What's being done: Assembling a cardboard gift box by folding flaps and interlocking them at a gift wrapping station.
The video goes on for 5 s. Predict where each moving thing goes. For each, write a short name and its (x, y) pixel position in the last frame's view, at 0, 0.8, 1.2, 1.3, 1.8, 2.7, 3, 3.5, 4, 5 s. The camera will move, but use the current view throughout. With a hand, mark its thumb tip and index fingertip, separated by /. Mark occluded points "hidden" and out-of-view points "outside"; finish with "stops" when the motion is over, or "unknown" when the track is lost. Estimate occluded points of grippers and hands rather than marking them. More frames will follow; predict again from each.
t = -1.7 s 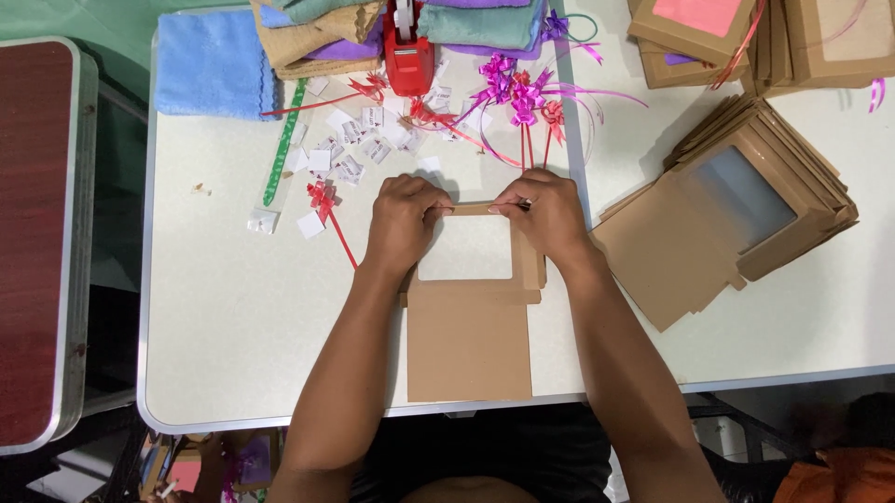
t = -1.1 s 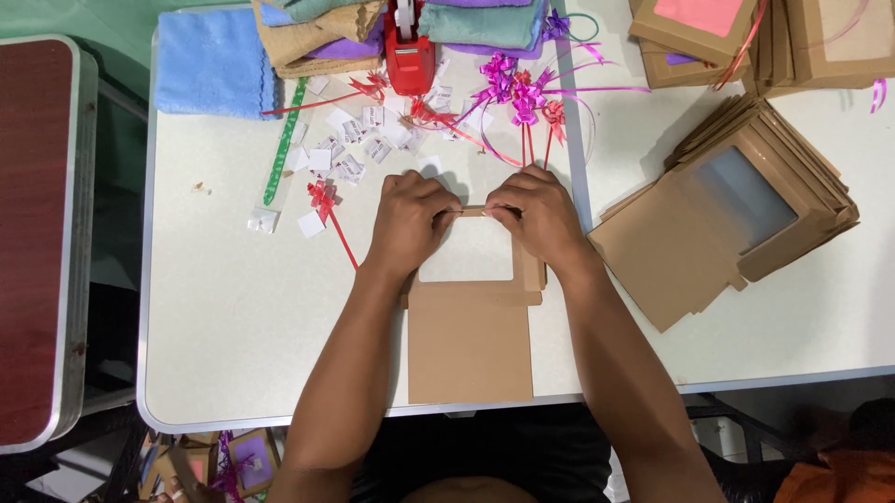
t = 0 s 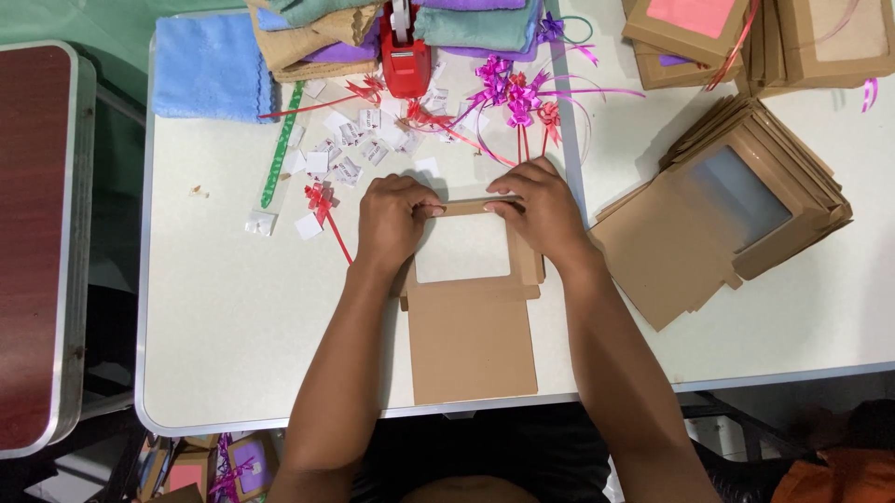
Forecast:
brown cardboard gift box with clear window: (470, 295) (464, 273) (467, 276) (468, 276) (468, 278) (467, 280) (467, 282) (469, 270) (470, 259) (472, 222)
left hand: (439, 206)/(435, 206) (406, 174)/(410, 180) (401, 173)/(406, 185) (404, 174)/(408, 185) (408, 176)/(412, 187) (408, 178)/(412, 189) (408, 178)/(412, 189) (399, 171)/(405, 183) (388, 166)/(397, 177) (356, 161)/(371, 169)
right hand: (492, 203)/(490, 199) (526, 171)/(517, 150) (513, 182)/(501, 182) (514, 180)/(502, 173) (499, 197)/(507, 174) (526, 180)/(500, 173) (517, 187)/(502, 166) (513, 188)/(516, 198) (511, 191)/(519, 206) (521, 194)/(519, 165)

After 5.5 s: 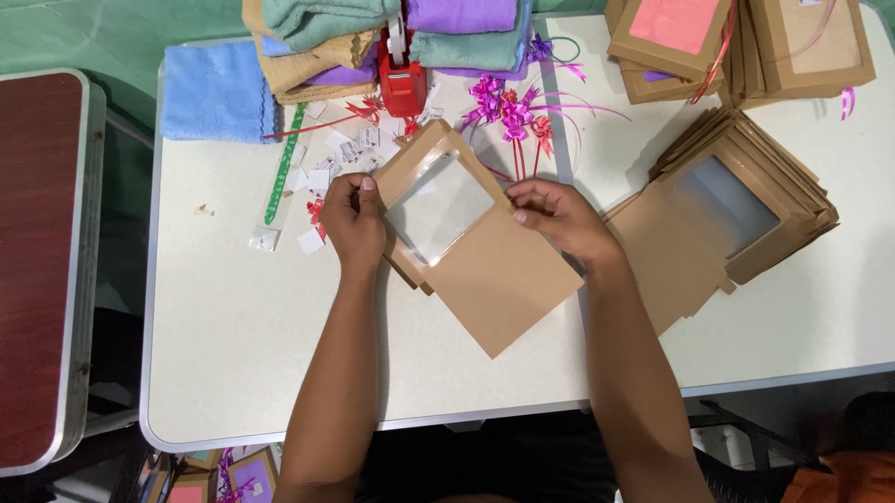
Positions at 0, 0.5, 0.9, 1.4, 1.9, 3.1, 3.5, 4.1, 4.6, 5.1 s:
brown cardboard gift box with clear window: (471, 238) (470, 244) (471, 259) (482, 241) (483, 248) (484, 256) (489, 257) (493, 264) stops
left hand: (360, 177)/(372, 186) (372, 186)/(376, 196) (403, 214)/(396, 207) (381, 209)/(382, 164) (392, 212)/(402, 189) (399, 211)/(403, 202) (407, 213)/(407, 205) (420, 215)/(420, 209) (424, 221)/(418, 219) (431, 223)/(425, 220)
right hand: (515, 217)/(508, 194) (503, 238)/(499, 208) (505, 228)/(489, 198) (502, 205)/(495, 170) (477, 221)/(474, 171) (476, 216)/(471, 215) (474, 216)/(468, 189) (476, 216)/(473, 207) stops

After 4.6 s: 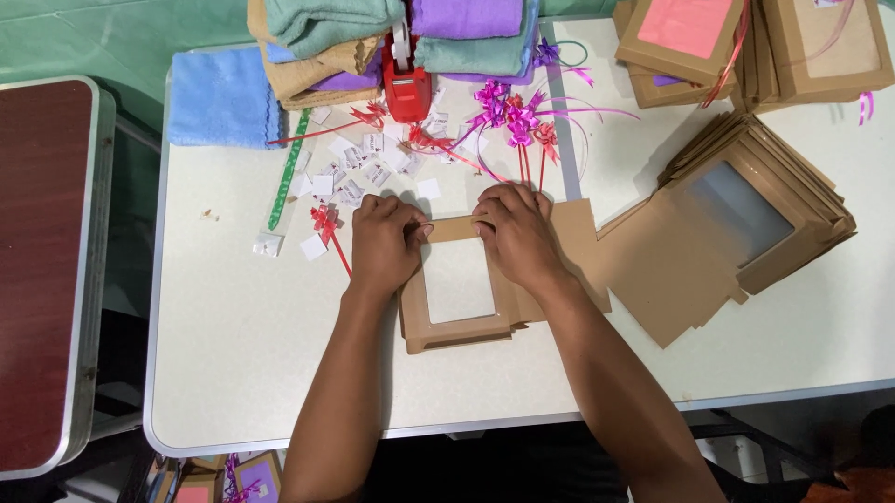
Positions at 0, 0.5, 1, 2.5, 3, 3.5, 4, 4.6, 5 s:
left hand: (427, 229)/(421, 227) (434, 230)/(428, 227) (436, 234)/(425, 232) (449, 261)/(447, 233) (446, 261)/(443, 231) (449, 265)/(463, 229) (413, 250)/(405, 212) (414, 244)/(408, 211) (412, 244)/(409, 223)
right hand: (480, 225)/(478, 218) (479, 226)/(477, 218) (476, 227)/(473, 219) (470, 255)/(454, 222) (474, 245)/(462, 226) (494, 237)/(485, 214) (493, 232)/(486, 213) stops

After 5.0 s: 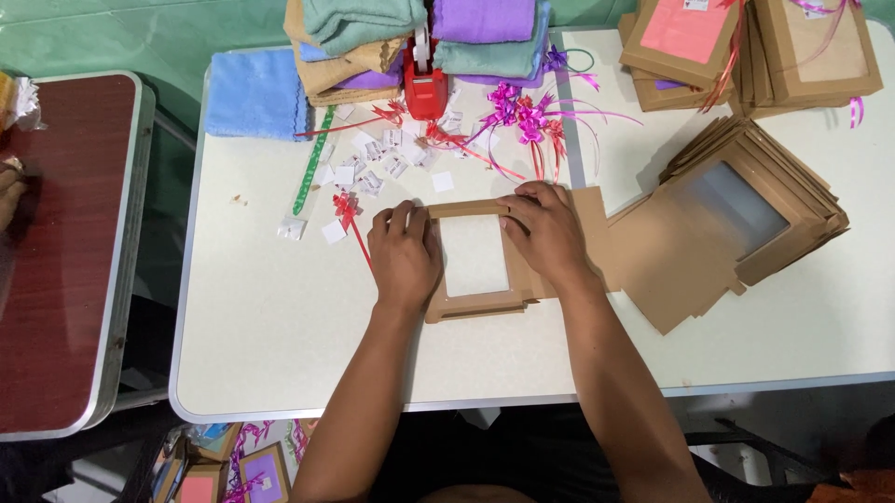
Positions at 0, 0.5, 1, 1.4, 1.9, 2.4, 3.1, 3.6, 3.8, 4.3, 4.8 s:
brown cardboard gift box with clear window: (510, 253) (512, 252) (510, 252) (509, 249) (510, 249) (510, 249) (512, 252) (494, 249) (475, 229) (450, 207) (475, 179)
left hand: (427, 230)/(425, 211) (422, 232)/(412, 201) (418, 233)/(412, 205) (418, 240)/(424, 207) (417, 241)/(418, 204) (415, 242)/(404, 199) (414, 240)/(407, 188) (383, 233)/(376, 194) (374, 236)/(351, 193) (358, 226)/(325, 190) (391, 228)/(345, 181)
right hand: (506, 219)/(501, 201) (512, 214)/(512, 187) (500, 225)/(494, 205) (499, 226)/(493, 193) (498, 226)/(497, 191) (498, 226)/(499, 190) (498, 227)/(499, 193) (555, 201)/(557, 189) (563, 196)/(577, 175) (565, 180)/(566, 183) (536, 197)/(554, 166)

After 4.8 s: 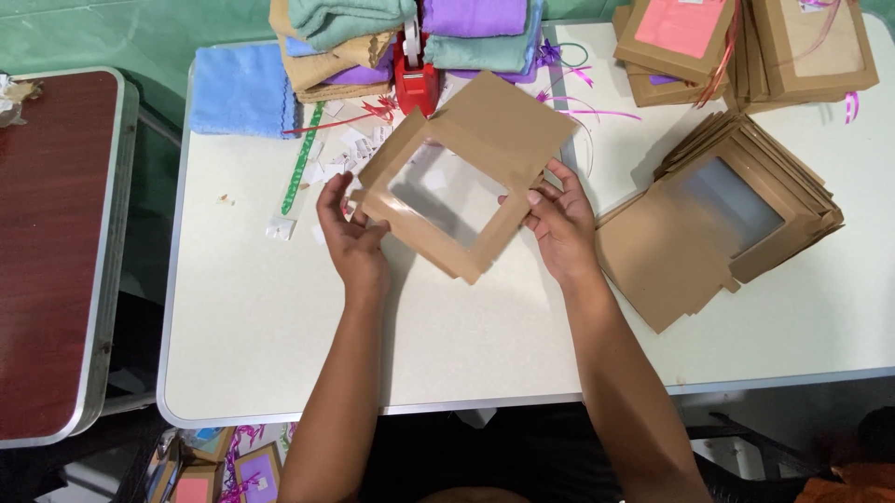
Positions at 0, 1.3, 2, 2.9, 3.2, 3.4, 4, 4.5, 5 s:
brown cardboard gift box with clear window: (466, 175) (456, 211) (463, 213) (470, 220) (469, 217) (469, 218) (473, 245) (474, 261) (470, 269)
left hand: (382, 226)/(333, 179) (402, 217)/(399, 182) (393, 219)/(401, 189) (410, 218)/(416, 203) (412, 219)/(418, 210) (412, 220)/(417, 213) (411, 225)/(412, 218) (419, 222)/(424, 210) (422, 226)/(424, 215)
right hand: (528, 193)/(546, 161) (505, 223)/(508, 176) (519, 192)/(513, 174) (516, 197)/(517, 186) (516, 198)/(517, 186) (516, 200)/(517, 188) (520, 204)/(515, 194) (517, 212)/(509, 200) (506, 218)/(507, 195)

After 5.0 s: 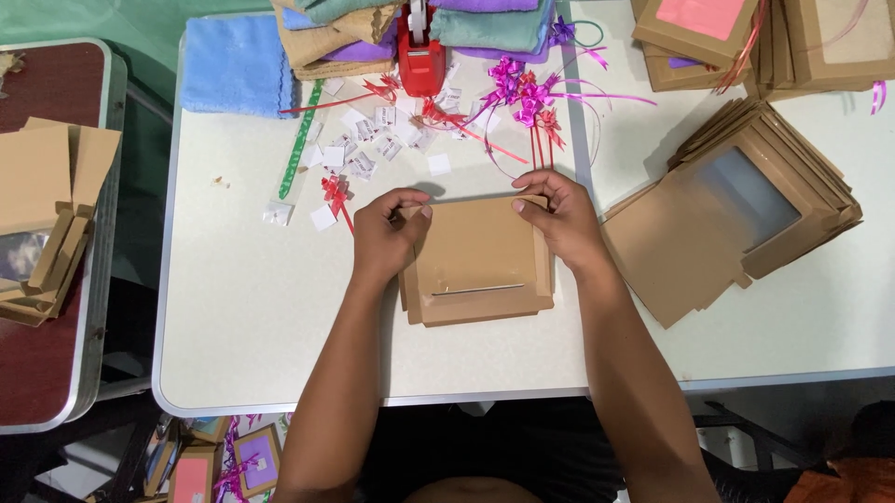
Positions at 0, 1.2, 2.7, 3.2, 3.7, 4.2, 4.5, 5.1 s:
brown cardboard gift box with clear window: (475, 260) (472, 277) (472, 298) (467, 284) stops
left hand: (427, 214)/(429, 203) (438, 227)/(435, 231) (453, 244)/(456, 245) (440, 230)/(439, 235) (439, 229)/(437, 231) (428, 218)/(436, 215) (425, 214)/(436, 214) (416, 201)/(436, 209)
right hand: (514, 208)/(516, 184) (498, 226)/(495, 220) (479, 244)/(476, 241) (496, 226)/(495, 221) (502, 220)/(499, 218) (520, 229)/(498, 215) (520, 233)/(499, 217) (514, 237)/(497, 225)

